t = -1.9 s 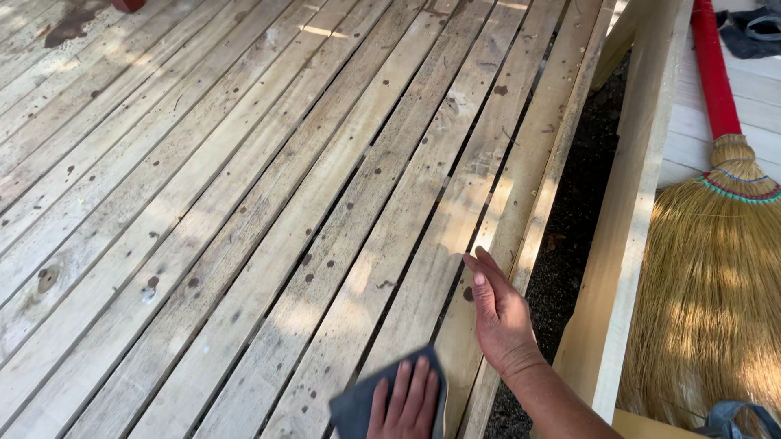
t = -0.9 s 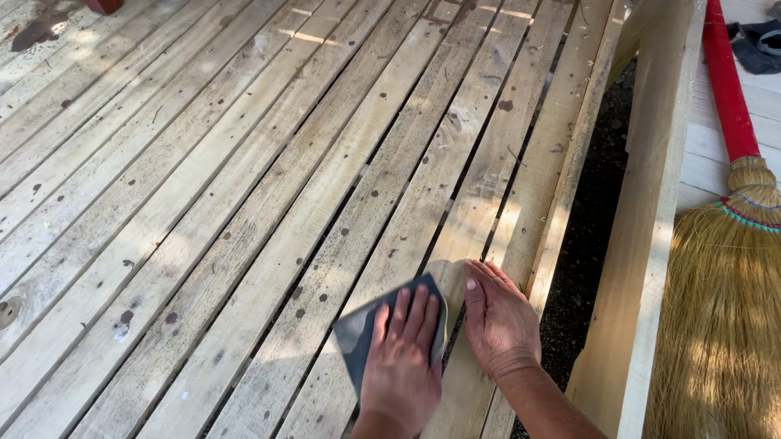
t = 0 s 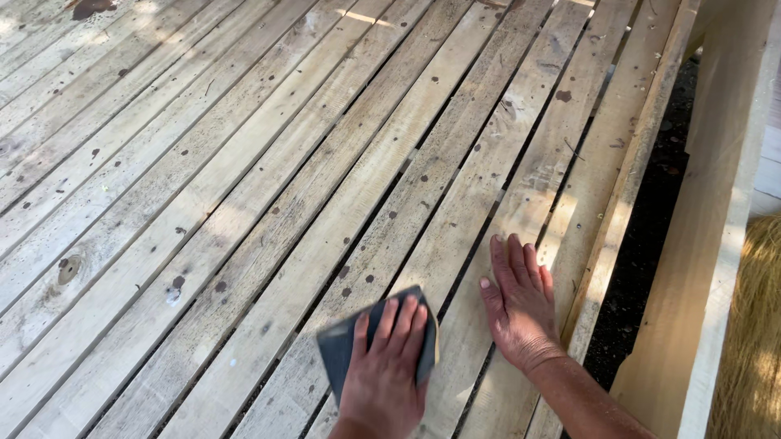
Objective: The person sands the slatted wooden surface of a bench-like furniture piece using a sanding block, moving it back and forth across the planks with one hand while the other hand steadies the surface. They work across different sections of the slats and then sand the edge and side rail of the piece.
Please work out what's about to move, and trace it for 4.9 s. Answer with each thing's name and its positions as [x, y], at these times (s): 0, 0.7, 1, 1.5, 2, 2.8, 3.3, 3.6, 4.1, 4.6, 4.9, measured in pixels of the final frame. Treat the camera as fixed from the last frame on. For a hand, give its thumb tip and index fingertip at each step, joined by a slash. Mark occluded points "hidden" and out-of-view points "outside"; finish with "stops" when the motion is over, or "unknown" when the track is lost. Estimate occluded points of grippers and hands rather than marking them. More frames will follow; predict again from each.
dark gray sandpaper pad: [378, 345] [358, 254] [347, 353] [343, 354] [333, 338] [341, 273] [324, 286] [310, 331] [302, 298] [284, 282] [275, 286]
left hand: [426, 361]/[415, 303] [405, 264]/[394, 222] [404, 368]/[390, 311] [399, 369]/[388, 319] [390, 349]/[376, 295] [383, 281]/[379, 238] [368, 289]/[360, 251] [366, 330]/[355, 284] [354, 296]/[334, 254] [333, 275]/[315, 237] [322, 281]/[307, 239]
right hand: [482, 278]/[495, 238] [456, 270]/[472, 238] [457, 271]/[475, 234] [460, 273]/[477, 237] [458, 273]/[475, 237] [461, 271]/[478, 237] [460, 273]/[479, 235] [464, 274]/[481, 237] [464, 274]/[484, 239] [467, 271]/[492, 232] [404, 271]/[421, 222]

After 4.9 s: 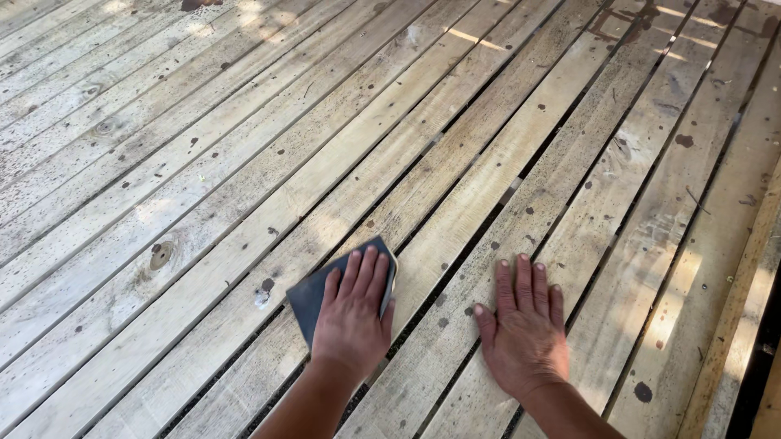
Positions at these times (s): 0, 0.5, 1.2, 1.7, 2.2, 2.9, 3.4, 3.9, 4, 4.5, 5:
dark gray sandpaper pad: [342, 296] [336, 292] [355, 239] [365, 226] [353, 238] [322, 308] [294, 316] [287, 315] [281, 375] [263, 402] [264, 379]
left hand: [391, 298]/[380, 253] [387, 298]/[375, 253] [402, 247]/[393, 209] [410, 231]/[401, 194] [398, 241]/[390, 204] [371, 316]/[362, 267] [343, 315]/[331, 270] [336, 322]/[325, 276] [340, 383]/[332, 330] [318, 404]/[312, 352] [317, 378]/[310, 326]
right hand: [480, 303]/[504, 253] [454, 276]/[496, 238] [456, 276]/[499, 245] [453, 277]/[495, 243] [452, 280]/[495, 245] [455, 278]/[499, 240] [459, 278]/[499, 242] [463, 275]/[504, 242] [463, 274]/[504, 242] [404, 286]/[436, 239] [397, 280]/[441, 243]

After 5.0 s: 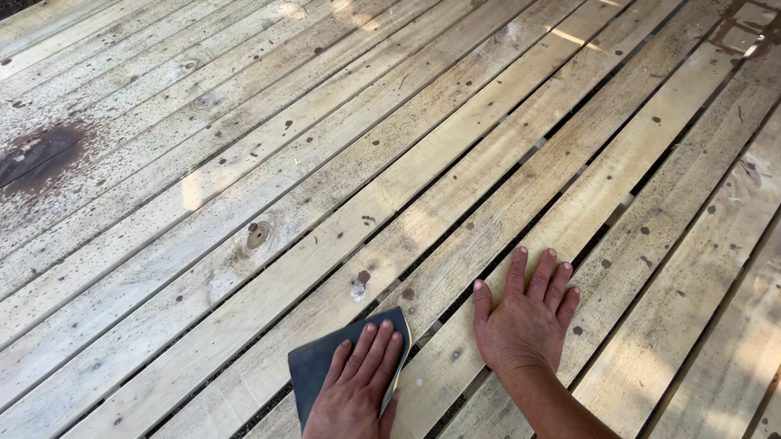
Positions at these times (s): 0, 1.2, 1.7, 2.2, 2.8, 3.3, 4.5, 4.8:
dark gray sandpaper pad: [348, 367] [377, 280] [390, 279] [375, 300] [339, 269] [316, 295] [303, 320] [299, 296]
left hand: [397, 372]/[395, 320] [423, 291]/[419, 247] [431, 292]/[430, 247] [415, 314]/[414, 266] [386, 277]/[380, 233] [361, 303]/[356, 258] [353, 329]/[336, 277] [348, 297]/[336, 253]
right hand: [480, 282]/[528, 250] [477, 287]/[526, 250] [477, 287]/[528, 251] [478, 286]/[528, 249] [481, 287]/[530, 250] [483, 282]/[532, 247] [397, 311]/[430, 263] [400, 313]/[432, 263]

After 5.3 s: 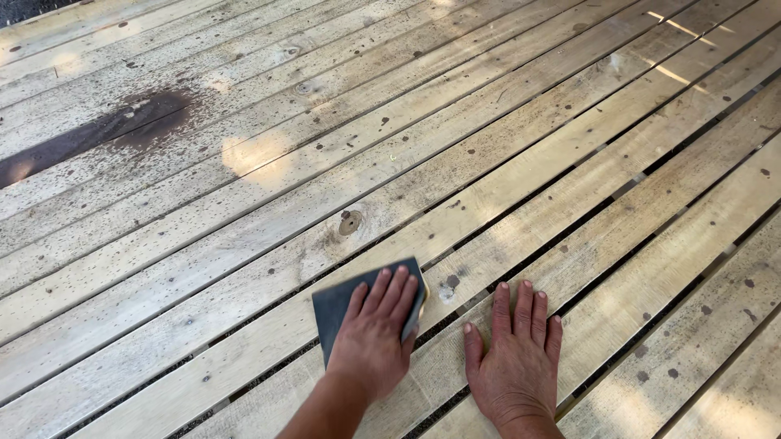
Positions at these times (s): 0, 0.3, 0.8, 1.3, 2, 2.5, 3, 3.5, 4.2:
dark gray sandpaper pad: [369, 311] [360, 373] [359, 360] [334, 365] [346, 320] [356, 321] [343, 351] [305, 344] [289, 289]
left hand: [415, 326]/[409, 277] [422, 388]/[406, 323] [414, 383]/[399, 319] [398, 374]/[374, 316] [395, 341]/[379, 283] [409, 340]/[393, 282] [402, 364]/[380, 308] [362, 350]/[343, 299] [345, 284]/[316, 246]

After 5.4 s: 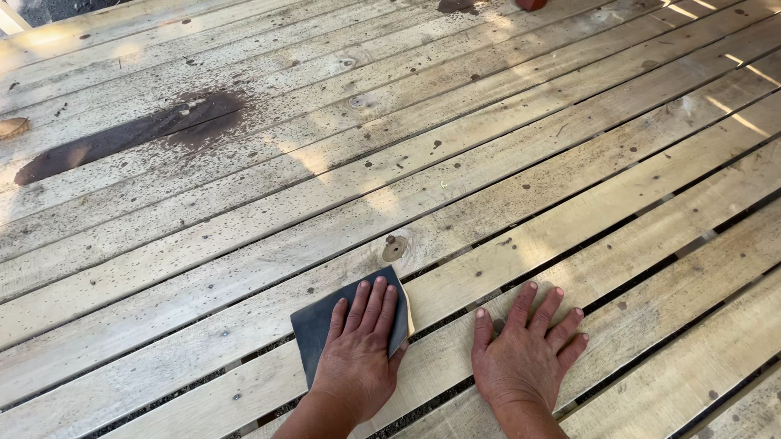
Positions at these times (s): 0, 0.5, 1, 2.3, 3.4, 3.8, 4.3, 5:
dark gray sandpaper pad: [349, 326] [366, 316] [363, 320] [324, 285] [285, 348] [285, 310] [279, 306] [251, 341]
left hand: [403, 341]/[389, 287] [420, 335]/[408, 279] [416, 336]/[412, 281] [375, 281]/[359, 244] [338, 341]/[327, 294] [337, 306]/[320, 267] [331, 304]/[315, 264] [302, 340]/[293, 295]
right hand: [481, 312]/[536, 287] [481, 311]/[538, 287] [479, 314]/[536, 288] [482, 308]/[538, 284] [484, 310]/[539, 283] [483, 308]/[531, 275] [444, 314]/[473, 266] [434, 309]/[473, 260]

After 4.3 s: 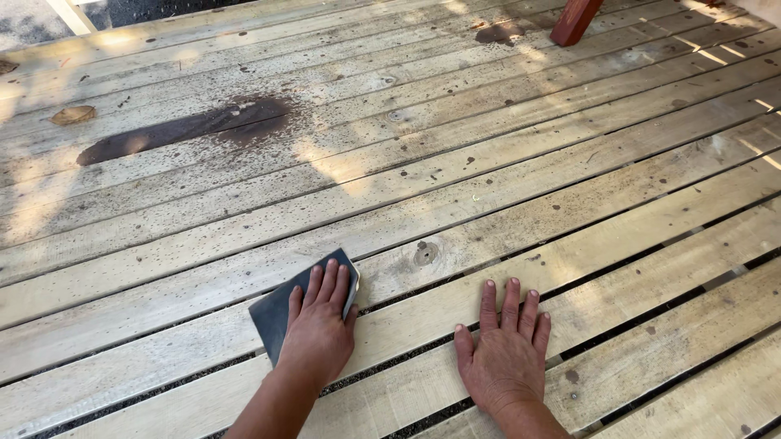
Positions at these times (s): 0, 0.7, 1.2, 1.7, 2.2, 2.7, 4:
dark gray sandpaper pad: [304, 304] [274, 336] [251, 333] [222, 329] [291, 302] [341, 296] [425, 306]
left hand: [353, 307]/[341, 267] [322, 340]/[317, 295] [302, 332]/[291, 289] [274, 324]/[261, 282] [341, 309]/[330, 263] [387, 310]/[379, 262] [466, 323]/[473, 279]

